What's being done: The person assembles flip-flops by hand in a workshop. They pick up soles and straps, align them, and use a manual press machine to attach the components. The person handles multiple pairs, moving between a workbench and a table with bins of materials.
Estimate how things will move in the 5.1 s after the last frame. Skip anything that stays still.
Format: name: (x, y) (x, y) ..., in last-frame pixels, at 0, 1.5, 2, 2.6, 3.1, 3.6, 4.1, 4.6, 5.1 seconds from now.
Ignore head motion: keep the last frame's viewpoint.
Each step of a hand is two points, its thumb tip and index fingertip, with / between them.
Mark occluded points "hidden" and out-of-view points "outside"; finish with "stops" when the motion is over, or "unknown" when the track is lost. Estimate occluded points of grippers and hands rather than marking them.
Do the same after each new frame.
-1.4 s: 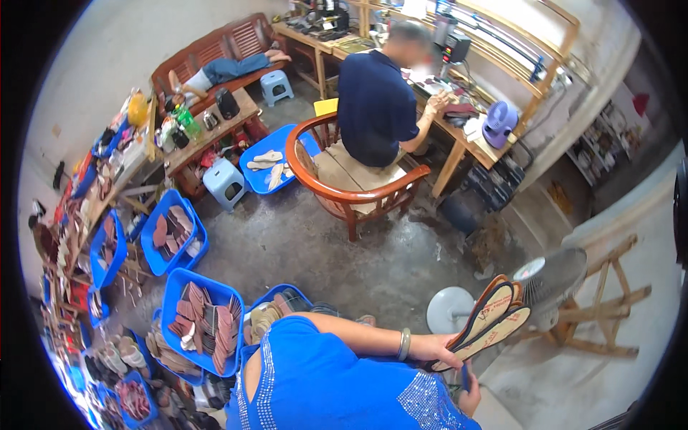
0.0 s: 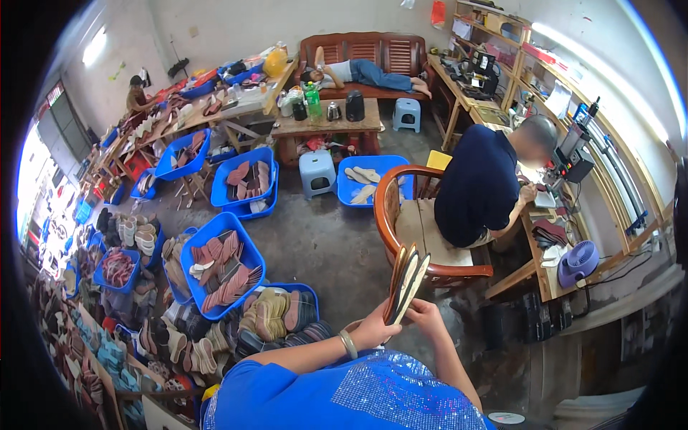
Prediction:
stack of brown and black-edged cream soles: (404, 286) (237, 142) (270, 114) (283, 140) (323, 122) (343, 118) (245, 180) (252, 226) (232, 195)
single tan sole with blue insert: hidden (261, 145) (288, 126) hidden hidden hidden hidden hidden hidden
left hand: (402, 328)/(404, 296) (251, 145)/(249, 148) (274, 120)/(274, 120) (280, 144)/(280, 146) (319, 127)/(318, 128) (338, 123)/(337, 125) (252, 184)/(246, 189) (262, 227)/(259, 236) (241, 196)/(237, 204)
right hand: (404, 309)/(399, 305) (277, 153)/(273, 155) (292, 127)/(287, 128) (360, 155)/(368, 153) (386, 200)/(400, 203) (389, 189)/(397, 192) (377, 175)/(382, 176) (321, 156)/(323, 159) (309, 152)/(311, 154)

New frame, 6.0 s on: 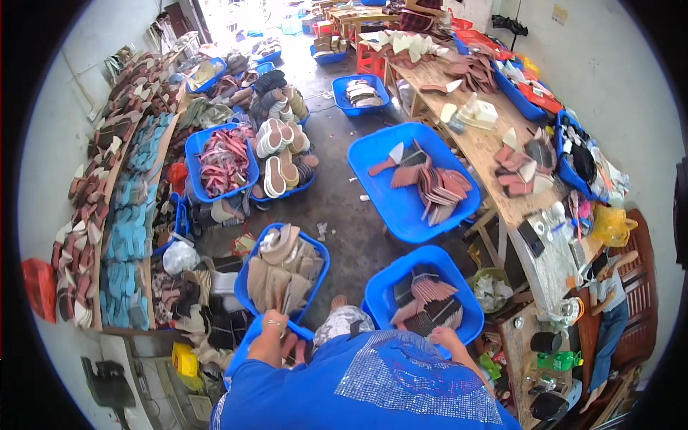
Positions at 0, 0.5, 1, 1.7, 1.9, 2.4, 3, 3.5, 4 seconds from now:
stack of brown and black-edged cream soles: (296, 301) (263, 226) (268, 170) (291, 102) (278, 109) (312, 63) (333, 34) (318, 25) (310, 13)
single tan sole with blue insert: hidden (286, 252) (304, 156) (340, 87) (316, 93) (326, 54) (340, 22) (324, 18) (317, 6)
left hand: (285, 315)/(278, 316) (265, 244)/(270, 238) (271, 181)/(283, 175) (293, 109)/(300, 112) (285, 113)/(285, 116) (311, 68)/(316, 72) (331, 36)/(338, 39) (319, 23)/(325, 29) (311, 14)/(313, 17)
right hand: (430, 336)/(431, 332) (297, 251)/(293, 243) (306, 173)/(306, 170) (340, 95)/(344, 95) (318, 98)/(319, 98) (323, 58)/(321, 63) (337, 26)/(336, 30) (324, 20)/(321, 24) (313, 10)/(315, 9)

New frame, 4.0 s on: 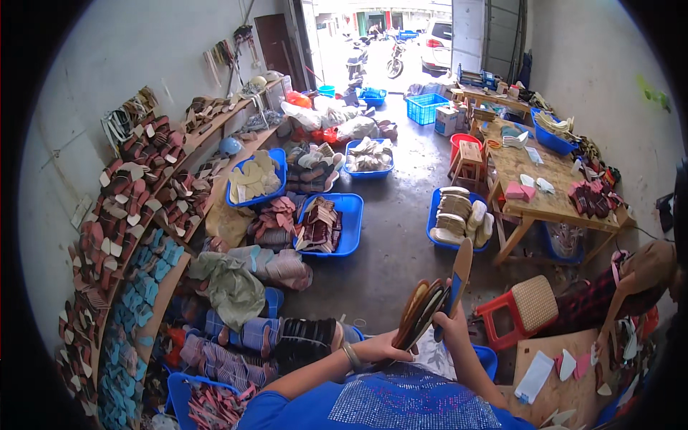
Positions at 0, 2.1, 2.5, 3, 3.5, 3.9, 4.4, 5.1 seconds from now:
stack of brown and black-edged cream soles: (419, 315) (366, 149) (382, 131) (428, 90) (421, 80) (424, 78) (446, 93) (472, 99)
single tan sole with blue insert: (457, 283) (424, 90) (423, 82) (439, 80) (427, 64) (434, 65) (469, 102) (483, 122)
left hand: (411, 358)/(418, 345) (372, 151)/(364, 155) (385, 133)/(380, 132) (424, 86)/(425, 89) (418, 75)/(423, 79) (421, 77)/(427, 80) (445, 87)/(445, 94) (474, 94)/(475, 98)
right hand: (433, 316)/(447, 283) (424, 93)/(424, 94) (422, 85)/(424, 86) (435, 81)/(438, 82) (423, 68)/(425, 68) (427, 70)/(433, 67) (467, 99)/(468, 104) (482, 120)/(481, 122)

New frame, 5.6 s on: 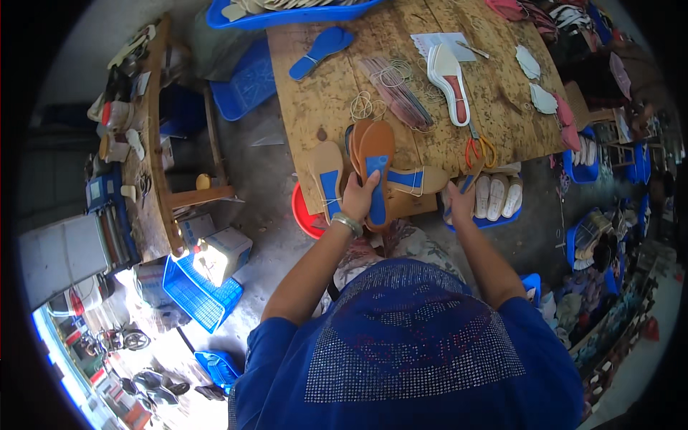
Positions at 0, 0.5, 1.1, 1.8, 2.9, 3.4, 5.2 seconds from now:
stack of brown and black-edged cream soles: (372, 167) (367, 150) (375, 155) stops
single tan sole with blue insert: (462, 190) (476, 184) (492, 142) (382, 235) (403, 203) (401, 235) hidden
bundle of tan soles with blue inserts: (414, 180) (414, 180) (427, 209) (364, 228) (345, 216) (360, 234) (365, 246)
thin pale rubber band: (417, 180) (417, 180) (443, 200) hidden (336, 213) (354, 235) (365, 273)
left hand: (375, 173)/(368, 172) (372, 157)/(355, 157) (442, 189)/(457, 184) (358, 224)/(376, 200) (327, 221)/(355, 196) (323, 247)/(366, 219) (383, 270)/(373, 239)
right hand: (450, 183)/(463, 177) (459, 186)/(473, 174) (491, 152)/(479, 143) (396, 240)/(382, 217) (416, 219)/(419, 193) (411, 247)/(407, 222) (388, 250)/(394, 245)

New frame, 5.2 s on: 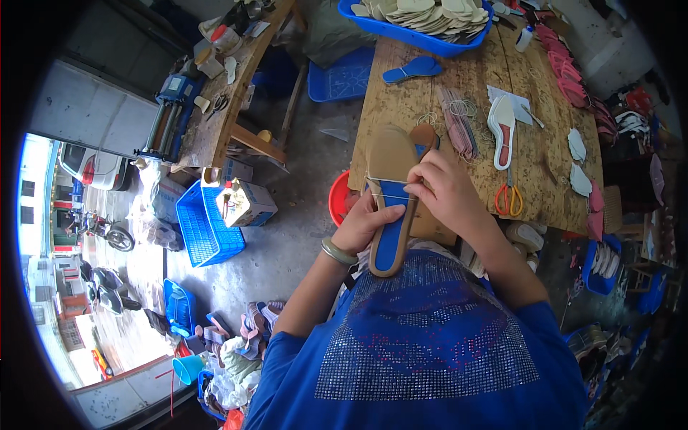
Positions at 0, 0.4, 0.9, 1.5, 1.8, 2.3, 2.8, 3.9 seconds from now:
bundle of tan soles with blue inserts: (390, 199) (384, 200) (388, 202) (415, 170) (418, 162) (429, 151) (432, 145) (467, 144)
thin pale rubber band: (389, 185) (394, 191) (453, 203) hidden hidden hidden hidden hidden
beige rounded forefoot pads: hidden hidden (379, 180) (391, 153) (393, 137) (395, 133) (400, 121) (379, 129)
left hand: (400, 207)/(401, 188) (388, 220)/(389, 201) (385, 222)/(380, 207) (400, 161)/(419, 165) (400, 159)/(420, 166) (401, 143)/(425, 139) (407, 140)/(429, 142) (360, 133)/(378, 118)
right hand: (412, 185)/(419, 179) (417, 202)/(423, 198) (482, 189)/(477, 182) (426, 198)/(424, 184) (430, 201)/(424, 189) (439, 187)/(433, 170) (430, 182)/(428, 167) (474, 174)/(464, 166)

